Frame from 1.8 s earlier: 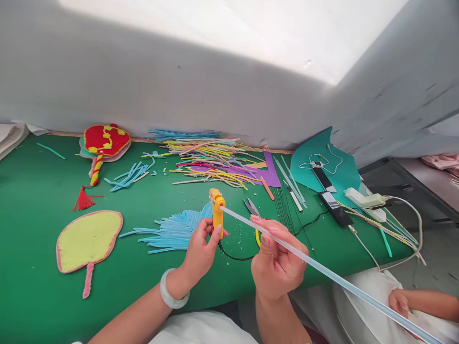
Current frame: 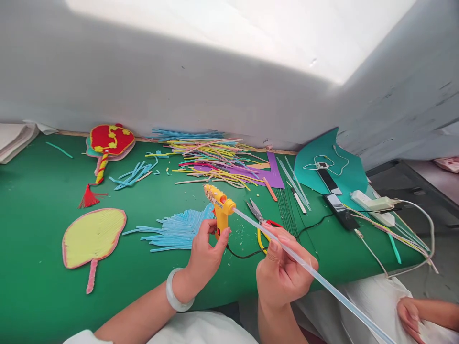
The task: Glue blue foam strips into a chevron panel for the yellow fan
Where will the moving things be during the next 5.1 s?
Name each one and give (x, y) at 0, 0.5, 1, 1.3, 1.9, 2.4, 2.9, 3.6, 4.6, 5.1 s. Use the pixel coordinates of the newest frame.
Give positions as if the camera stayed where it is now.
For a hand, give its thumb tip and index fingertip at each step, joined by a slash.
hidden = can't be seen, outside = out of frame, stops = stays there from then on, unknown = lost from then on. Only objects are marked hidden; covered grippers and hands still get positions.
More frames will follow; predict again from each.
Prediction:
yellow hot glue gun: (221, 206) (221, 207) (221, 210) (222, 211) (222, 211) (223, 212) (232, 215) (222, 225) (222, 228) (222, 224)
long translucent glue stick: (301, 262) (290, 258) (282, 255) (282, 252) (285, 251) (291, 250) (296, 257) (312, 260) (309, 249) (319, 256)
left hand: (226, 228)/(222, 227) (226, 232)/(222, 228) (224, 233)/(221, 233) (224, 235)/(221, 234) (225, 235)/(222, 235) (226, 236)/(222, 237) (233, 241)/(227, 234) (229, 243)/(237, 251) (234, 247)/(237, 253) (232, 243)/(236, 248)
right hand: (270, 242)/(283, 240) (265, 243)/(271, 239) (267, 246)/(271, 244) (268, 242)/(270, 239) (270, 240)/(270, 237) (272, 239)/(272, 235) (260, 236)/(263, 232) (258, 237)/(255, 235) (258, 236)/(254, 237) (257, 235)/(252, 234)

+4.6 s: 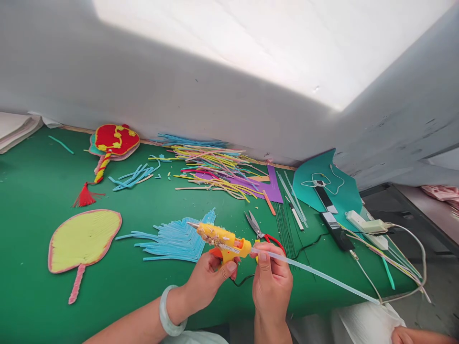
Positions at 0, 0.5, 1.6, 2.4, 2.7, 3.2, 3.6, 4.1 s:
yellow hot glue gun: (224, 241) (224, 237) (225, 237) (222, 236) (220, 232) (221, 232) (222, 232) (228, 235)
long translucent glue stick: (312, 270) (322, 279) (335, 285) (313, 265) (281, 253) (278, 250) (279, 250) (286, 262)
left hand: (236, 262)/(237, 268) (234, 259)/(236, 262) (236, 260)/(237, 264) (236, 258)/(237, 261) (236, 253)/(237, 255) (238, 250)/(238, 251) (238, 250)/(237, 251) (242, 255)/(238, 263)
right hand: (260, 252)/(256, 253) (259, 251)/(254, 249) (259, 251)/(255, 249) (256, 245)/(252, 246) (252, 244)/(247, 234) (252, 246)/(242, 236) (266, 261)/(262, 262) (262, 250)/(260, 248)

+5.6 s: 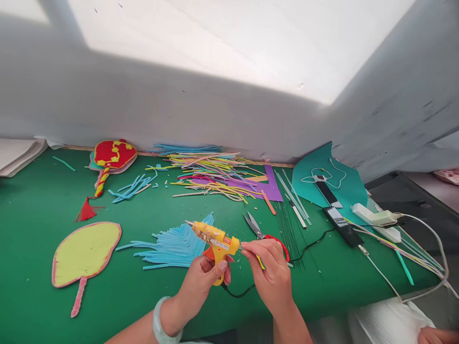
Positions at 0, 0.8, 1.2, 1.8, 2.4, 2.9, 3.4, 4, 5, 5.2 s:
yellow hot glue gun: (217, 240) (213, 230) (215, 233) (219, 238) (228, 242) (243, 243) (242, 252) (227, 250) (223, 253) (223, 252)
long translucent glue stick: (267, 255) (255, 237) (262, 244) (264, 251) (273, 276) (283, 280) (288, 275) (279, 273) (274, 278) (277, 279)
blue chevron strip panel: (178, 246) (178, 246) (178, 246) (178, 246) (178, 246) (178, 246) (184, 243) (181, 238) (185, 230) (185, 229)
left hand: (226, 260)/(232, 265) (225, 242)/(228, 243) (228, 248)/(231, 252) (230, 256)/(236, 251) (225, 252)/(236, 269) (226, 263)/(234, 268) (167, 253)/(177, 247) (174, 260)/(174, 249) (183, 267)/(188, 256) (184, 266)/(192, 254)
right hand: (247, 249)/(243, 248) (239, 252)/(232, 248) (241, 245)/(229, 239) (238, 251)/(226, 241) (226, 257)/(218, 255) (233, 252)/(226, 248) (234, 257)/(227, 263) (220, 253)/(215, 262) (213, 255)/(210, 266) (214, 254)/(210, 265)

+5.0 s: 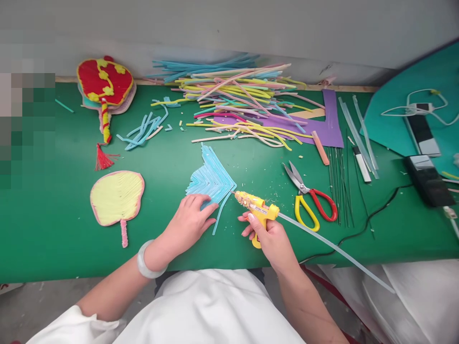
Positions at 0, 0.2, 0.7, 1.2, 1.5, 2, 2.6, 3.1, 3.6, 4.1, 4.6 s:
yellow hot glue gun: (257, 209) (259, 208) (259, 206) (258, 204) (258, 204) (255, 206) (253, 208) (252, 210) (250, 212) (248, 214) (247, 216)
left hand: (212, 217)/(216, 207) (213, 217)/(220, 206) (215, 217)/(226, 211) stops
right hand: (248, 212)/(241, 219) (248, 211)/(241, 218) (249, 209)/(242, 217) (248, 207)/(242, 215) (247, 207)/(242, 215) (245, 209)/(240, 219) (244, 212)/(239, 223) (242, 215)/(238, 225) (240, 217)/(238, 228) (238, 218)/(236, 230) (237, 222)/(236, 233)

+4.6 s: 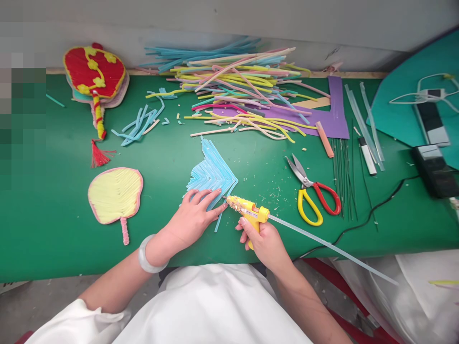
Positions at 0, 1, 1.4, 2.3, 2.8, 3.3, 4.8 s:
yellow hot glue gun: (249, 211) (246, 213) (251, 209) (255, 205) stops
long translucent glue stick: (332, 247) (329, 242) (334, 242) (336, 239) (338, 242) (338, 247) (338, 237)
right hand: (239, 218)/(238, 228) (237, 221)/(237, 233) (241, 215)/(241, 229) (245, 211)/(244, 226) (245, 208)/(245, 224) (245, 213)/(244, 228) (245, 212)/(247, 228)

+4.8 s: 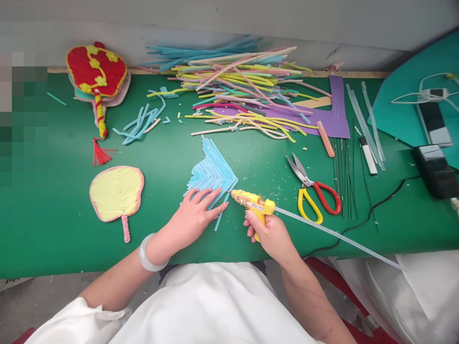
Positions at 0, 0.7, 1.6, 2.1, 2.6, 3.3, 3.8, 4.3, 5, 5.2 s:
yellow hot glue gun: (255, 204) (250, 215) (241, 219) (243, 216) (244, 214) (280, 183) (273, 167) stops
long translucent glue stick: (337, 236) (331, 245) (325, 244) (326, 244) (326, 244) (361, 247) (333, 181) stops
left hand: (212, 212)/(227, 205) (198, 225)/(208, 211) (206, 235)/(213, 221) (207, 235)/(212, 221) (206, 235)/(212, 221) (206, 230)/(210, 218) (205, 218)/(206, 219) (204, 211)/(206, 203) (222, 192)/(234, 181) (222, 191)/(233, 181)
right hand: (245, 211)/(247, 227) (240, 225)/(242, 240) (231, 231)/(234, 243) (232, 227)/(236, 241) (234, 223)/(237, 238) (271, 190)/(265, 192) (285, 170)/(284, 179) (242, 187)/(239, 184) (242, 181)/(238, 182) (242, 182)/(237, 182)

